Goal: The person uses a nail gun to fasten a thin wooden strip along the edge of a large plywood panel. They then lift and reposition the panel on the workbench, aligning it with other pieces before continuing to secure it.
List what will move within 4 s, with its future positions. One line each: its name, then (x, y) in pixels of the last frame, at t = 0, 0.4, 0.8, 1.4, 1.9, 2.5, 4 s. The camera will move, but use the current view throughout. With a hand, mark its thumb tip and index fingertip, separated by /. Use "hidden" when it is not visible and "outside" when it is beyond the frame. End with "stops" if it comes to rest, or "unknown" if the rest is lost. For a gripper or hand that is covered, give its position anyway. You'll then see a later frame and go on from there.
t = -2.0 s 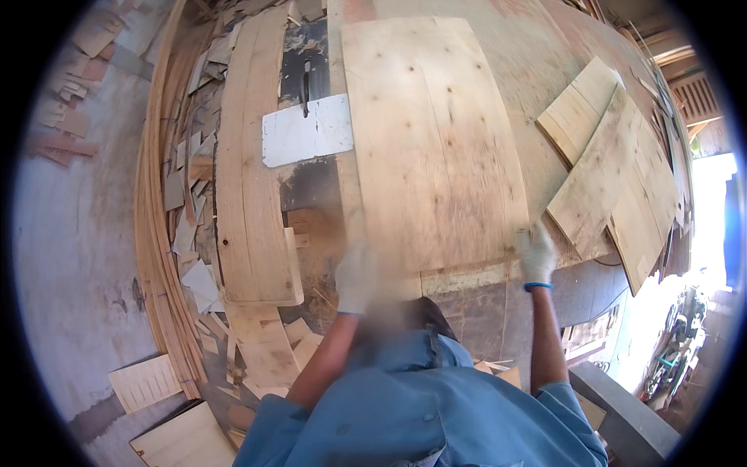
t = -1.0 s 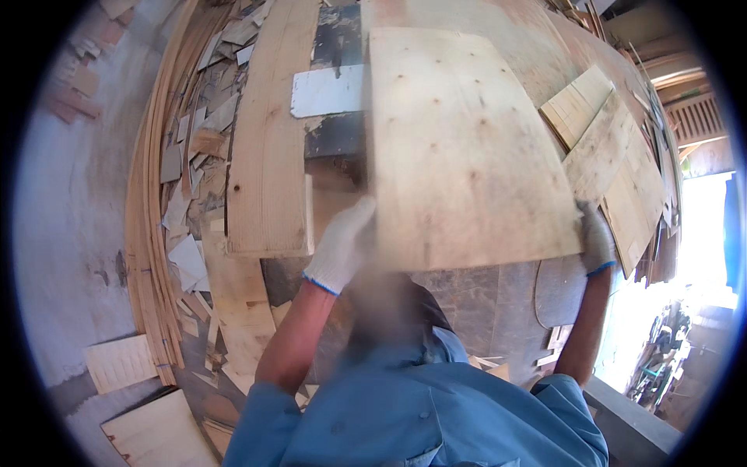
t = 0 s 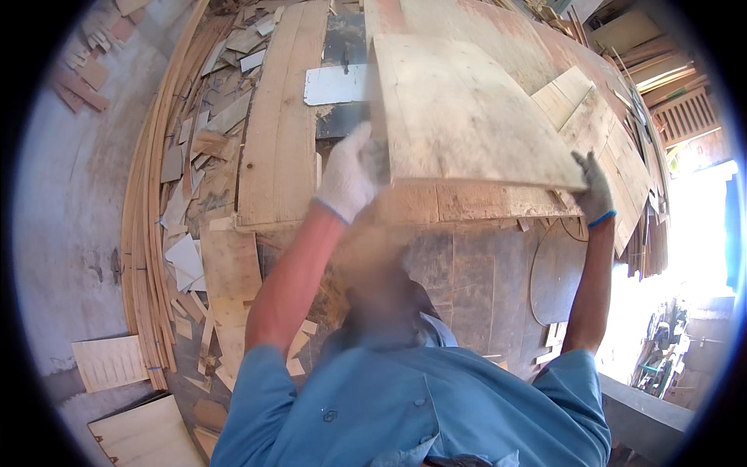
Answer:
large knotty plywood panel: (465, 107) (482, 76) (488, 64) (488, 64) (424, 154) (402, 183) (354, 192)
left hand: (364, 125)/(395, 137) (355, 78)/(398, 70) (381, 68)/(407, 60) (380, 67)/(413, 60) (337, 229)/(342, 229) (316, 279)/(323, 287) (285, 289)/(293, 295)
right hand: (592, 153)/(570, 156) (626, 122)/(601, 119) (633, 105)/(607, 105) (630, 110)/(609, 106) (484, 266)/(480, 266) (468, 289)/(453, 303) (443, 290)/(437, 298)

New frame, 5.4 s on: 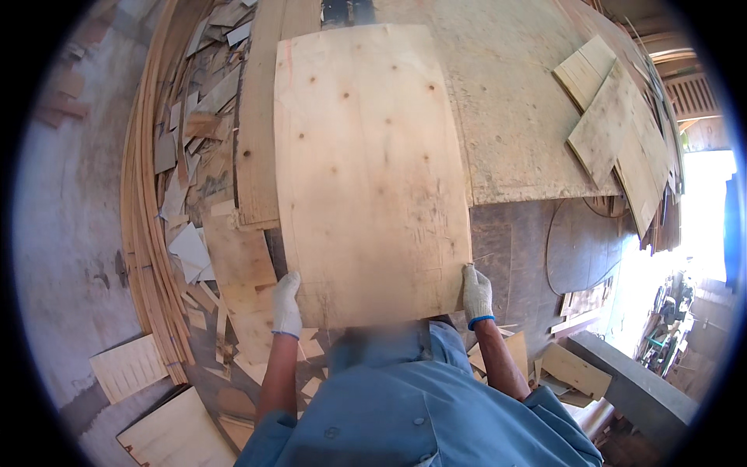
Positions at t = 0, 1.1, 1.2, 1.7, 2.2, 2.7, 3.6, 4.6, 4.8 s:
large knotty plywood panel: (369, 161) (368, 162) (367, 160) (374, 191) (374, 196) (380, 203) (371, 169) (372, 161) (371, 160)
left hand: (294, 275)/(300, 272) (296, 272)/(303, 270) (294, 269)/(301, 268) (292, 268)/(299, 264) (281, 275)/(292, 269) (239, 287)/(256, 269) (287, 276)/(298, 271) (298, 273)/(305, 269) (298, 277)/(305, 275)
right hand: (470, 266)/(461, 277) (468, 262)/(459, 270) (467, 261)/(458, 269) (472, 260)/(465, 268) (484, 268)/(474, 274) (513, 297)/(524, 261) (476, 267)/(465, 274) stops

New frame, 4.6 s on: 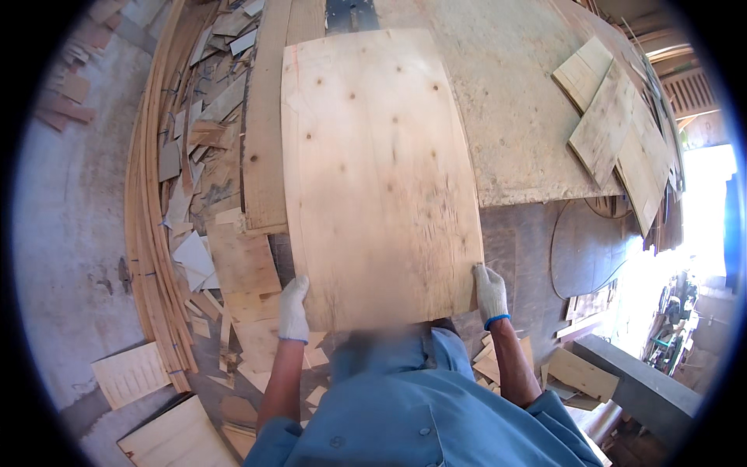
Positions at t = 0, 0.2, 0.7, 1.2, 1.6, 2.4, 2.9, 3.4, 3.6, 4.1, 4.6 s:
large knotty plywood panel: (378, 166) (378, 165) (376, 161) (378, 159) (376, 151) (375, 135) (372, 124) (370, 104) (369, 95) (366, 80) (364, 65)
left hand: (305, 278)/(312, 274) (305, 282)/(311, 281) (303, 276)/(310, 279) (304, 272)/(312, 272) (301, 263)/(307, 260) (296, 266)/(304, 261) (290, 249)/(298, 246) (288, 219)/(299, 218) (284, 206)/(297, 208) (284, 189)/(292, 190) (286, 164)/(296, 170)
right hand: (478, 266)/(472, 270) (478, 272)/(473, 274) (476, 266)/(471, 274) (477, 263)/(472, 270) (474, 252)/(469, 260) (474, 230)/(465, 242) (469, 216)/(465, 232) (468, 189)/(463, 205) (466, 178)/(460, 195) (462, 156)/(460, 174) (459, 138)/(455, 154)

